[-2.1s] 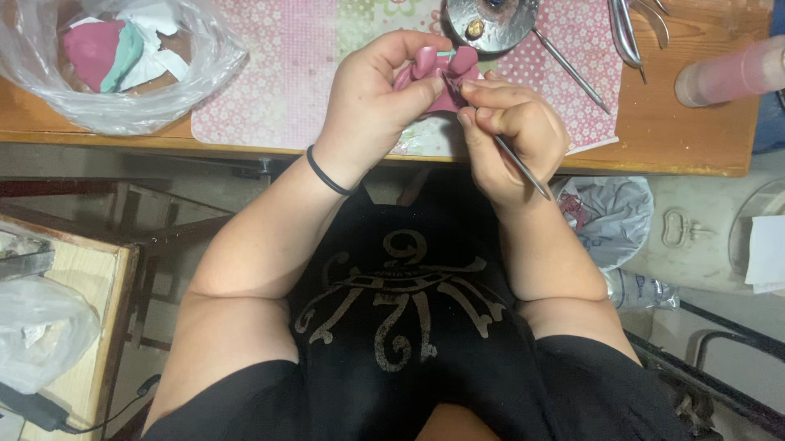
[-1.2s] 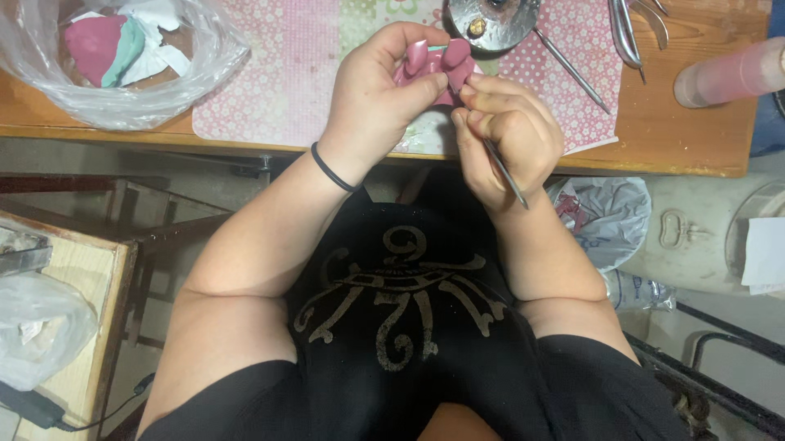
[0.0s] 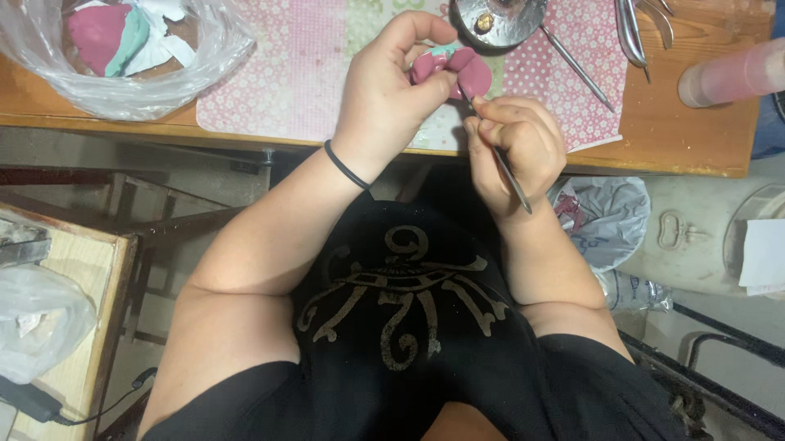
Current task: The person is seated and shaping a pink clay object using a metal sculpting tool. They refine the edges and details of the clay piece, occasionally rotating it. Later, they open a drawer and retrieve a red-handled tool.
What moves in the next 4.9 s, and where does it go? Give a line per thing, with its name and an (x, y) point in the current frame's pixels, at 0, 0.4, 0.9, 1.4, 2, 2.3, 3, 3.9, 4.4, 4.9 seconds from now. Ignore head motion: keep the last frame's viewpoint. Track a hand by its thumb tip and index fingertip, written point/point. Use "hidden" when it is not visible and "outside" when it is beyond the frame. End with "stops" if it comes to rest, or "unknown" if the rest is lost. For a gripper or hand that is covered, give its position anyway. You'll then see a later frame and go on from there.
pink wax piece on teal dental cast: (454, 71) (453, 74) (454, 75) (447, 69) (475, 101) (466, 105) (461, 111) (451, 98) (457, 105) (455, 103)
flat-handled metal scalpel: (495, 149) (500, 152) (510, 160) (547, 148) (551, 117) (534, 120) (531, 127) (519, 120) (521, 131) (517, 118)
left hand: (452, 80)/(453, 45) (443, 77)/(460, 44) (444, 80)/(462, 46) (448, 67)/(445, 40) (466, 110)/(480, 45) (456, 130)/(485, 81) (457, 92)/(466, 79) (438, 117)/(469, 63) (447, 121)/(481, 68) (463, 100)/(467, 76)
right hand: (471, 116)/(490, 141) (478, 123)/(496, 146) (485, 127)/(501, 150) (514, 116)/(530, 130) (493, 87)/(546, 91) (484, 86)/(530, 96) (470, 95)/(522, 104) (464, 94)/(508, 94) (464, 99)/(512, 110) (453, 95)/(507, 100)

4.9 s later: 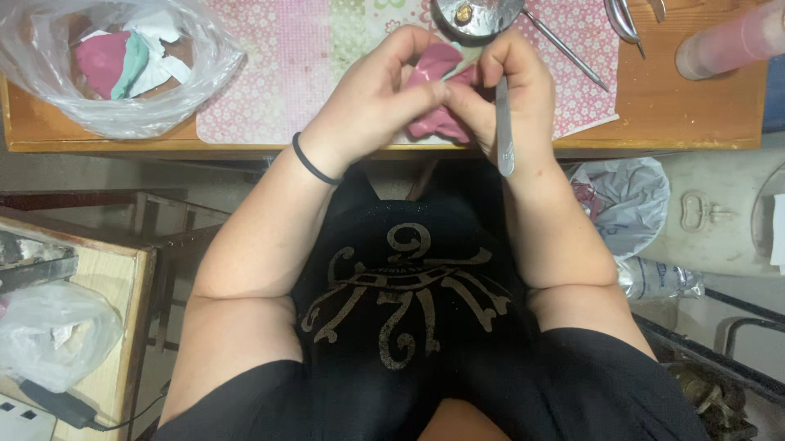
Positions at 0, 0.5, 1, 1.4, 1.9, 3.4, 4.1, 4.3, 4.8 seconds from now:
pink wax piece on teal dental cast: (439, 93) (460, 76) (479, 103) (455, 65) (442, 34) (414, 46) (392, 38) (397, 35) (401, 36)
flat-handled metal scalpel: (503, 103) (545, 98) (573, 85) (758, 101) (574, 140) hidden (516, 106) (485, 121) (468, 127)
plastic alcohol torch bottle with pink liquid: (734, 43) (734, 43) (734, 43) (734, 43) (539, 100) (721, 36) stops
left hand: (445, 89)/(448, 65) (435, 67)/(436, 50) (474, 133)/(499, 24) (462, 89)/(473, 28) outside (432, 70)/outside (410, 63)/(399, 0) (423, 63)/(400, 0) (421, 63)/(401, 4)
right hand: (437, 85)/(491, 86) (481, 72)/(532, 73) (501, 75)/(556, 50) (745, 43)/outside (503, 128)/(576, 120) (782, 113)/outside (490, 98)/(504, 76) (452, 106)/(471, 104) (434, 93)/(460, 113)

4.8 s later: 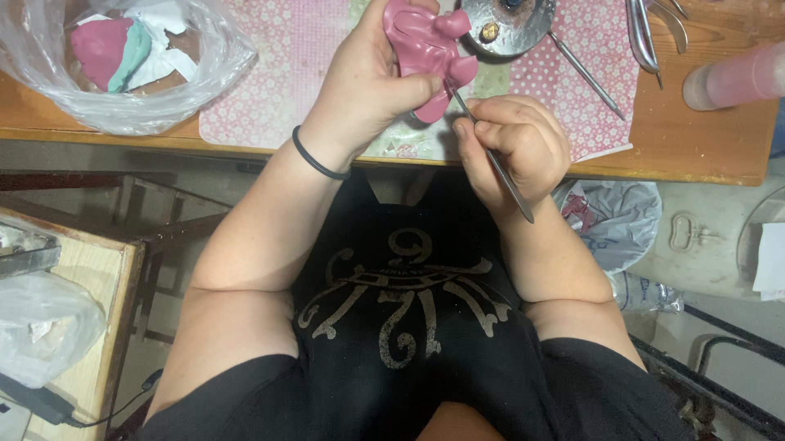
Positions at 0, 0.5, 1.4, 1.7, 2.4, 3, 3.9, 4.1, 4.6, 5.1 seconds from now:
pink wax piece on teal dental cast: (428, 54) (426, 55) (445, 72) (456, 99) (468, 124) (487, 85) (485, 79) (487, 84) (479, 105) (499, 110)
flat-handled metal scalpel: (491, 154) (488, 152) (529, 130) (551, 129) (747, 197) (604, 164) (573, 161) (623, 168) (758, 149) (571, 140)
plastic alcohol torch bottle with pink liquid: (738, 77) (738, 77) (738, 77) (738, 77) (738, 77) (572, 124) (546, 127) (604, 129) (777, 99) (777, 99)
left hand: (445, 83)/(431, 22) (435, 86)/(433, 23) (451, 88)/(447, 31) (463, 112)/(456, 59) (472, 116)/(459, 110) (471, 101)/(467, 38) (476, 103)/(456, 23) (477, 94)/(482, 34) (495, 84)/(486, 72) (517, 94)/(512, 90)
right hand: (458, 117)/(483, 139) (456, 116)/(483, 139) (465, 111)/(508, 96) (472, 116)/(529, 100) outside (532, 150)/(613, 140) (510, 138)/(582, 144) (565, 143)/(638, 143) (777, 86)/outside (526, 83)/(520, 102)

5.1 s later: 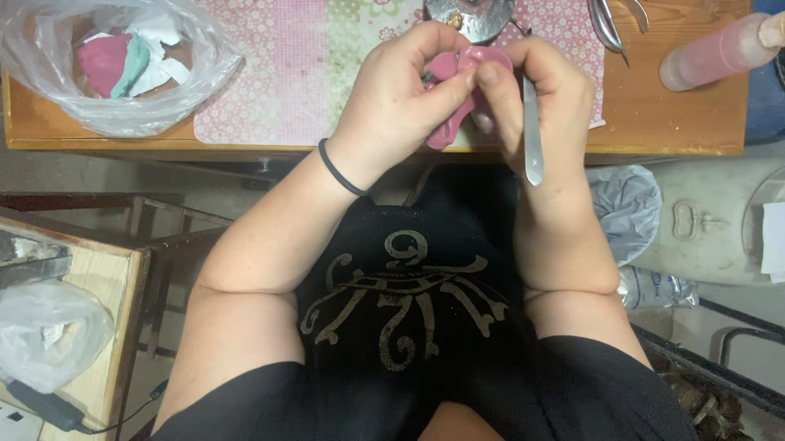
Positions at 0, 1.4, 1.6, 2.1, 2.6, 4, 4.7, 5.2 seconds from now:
pink wax piece on teal dental cast: (462, 88) (453, 100) (454, 98) (450, 91) (451, 92) (438, 94) (463, 102) (464, 100)
flat-handled metal scalpel: (531, 110) (513, 130) (575, 123) (551, 131) (498, 156) (498, 159) (527, 121) (586, 129)
left hand: (476, 72)/(472, 69) (465, 94)/(462, 98) (461, 87)/(457, 86) (463, 86)/(457, 85) (454, 102)/(462, 90) (449, 88)/(445, 84) (471, 100)/(465, 80) (468, 79)/(470, 74)
right hand: (481, 59)/(483, 81) (475, 78)/(491, 101) (549, 79)/(533, 48) (515, 110)/(521, 87) (462, 122)/(474, 133) (468, 120)/(479, 141) (482, 79)/(523, 91) (545, 77)/(578, 86)

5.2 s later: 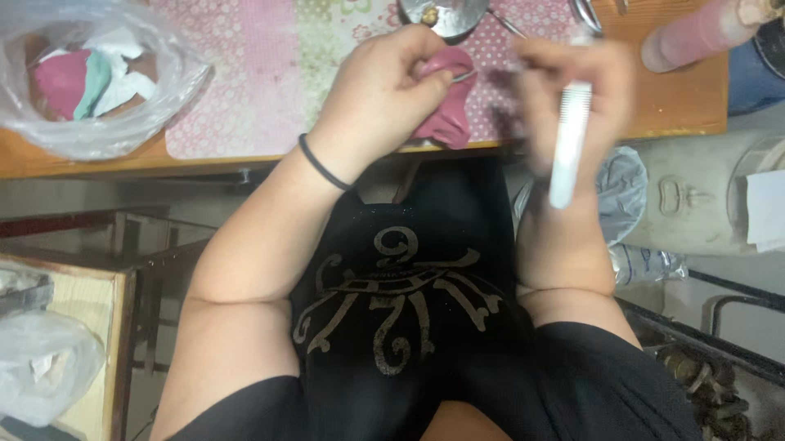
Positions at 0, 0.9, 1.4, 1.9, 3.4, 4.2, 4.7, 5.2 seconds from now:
pink wax piece on teal dental cast: (446, 96) (444, 77) (453, 80) (446, 94) (433, 103) (434, 113) (438, 121) (439, 118)
flat-handled metal scalpel: (572, 120) (539, 131) (549, 140) (712, 82) (520, 127) (513, 140) (509, 155) (511, 156)
plastic alcohol torch bottle with pink liquid: (706, 31) (502, 95) (509, 100) (704, 30) (686, 40) stops
left hand: (449, 74)/(451, 68) (429, 82)/(438, 17) (444, 81)/(445, 24) (461, 72)/(453, 72) (438, 85)/(445, 76) (443, 95)/(447, 82) (446, 98)/(454, 88) (449, 95)/(458, 83)
right hand: (527, 68)/(562, 76) (480, 114)/(545, 109) (484, 123)/(553, 120) (685, 37)/(734, 52) (476, 99)/(475, 93) (460, 110)/(491, 128) (470, 119)/(493, 137) (479, 129)/(501, 139)

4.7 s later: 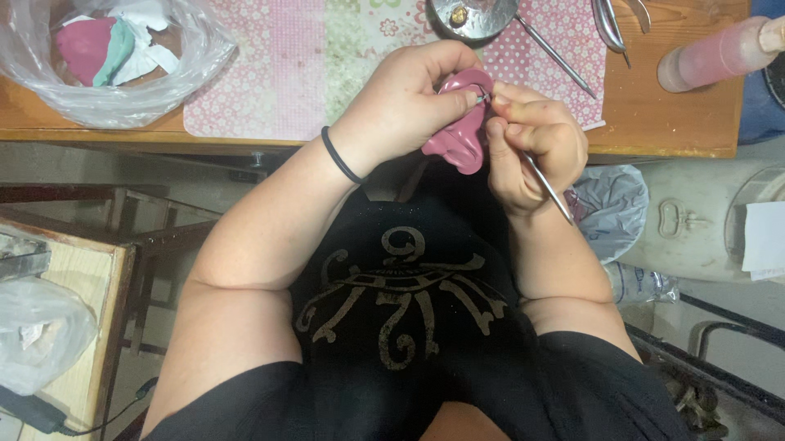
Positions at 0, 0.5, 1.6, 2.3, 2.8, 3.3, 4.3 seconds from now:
pink wax piece on teal dental cast: (460, 120) (461, 117) (443, 102) (443, 105) (437, 109) (434, 111) (445, 118)
flat-handled metal scalpel: (530, 159) (531, 160) (626, 90) (554, 144) (529, 151) (524, 150) (530, 134)
left hand: (470, 98)/(479, 89) (474, 95)/(483, 84) (452, 100)/(458, 71) (452, 106)/(456, 66) (441, 117)/(452, 65) (439, 120)/(446, 71) (456, 131)/(441, 71)
right hand: (495, 120)/(515, 140) (502, 130)/(523, 143) (631, 55)/(659, 70) (522, 120)/(526, 114) (483, 136)/(515, 138) (475, 132)/(505, 138) (476, 121)/(502, 103)

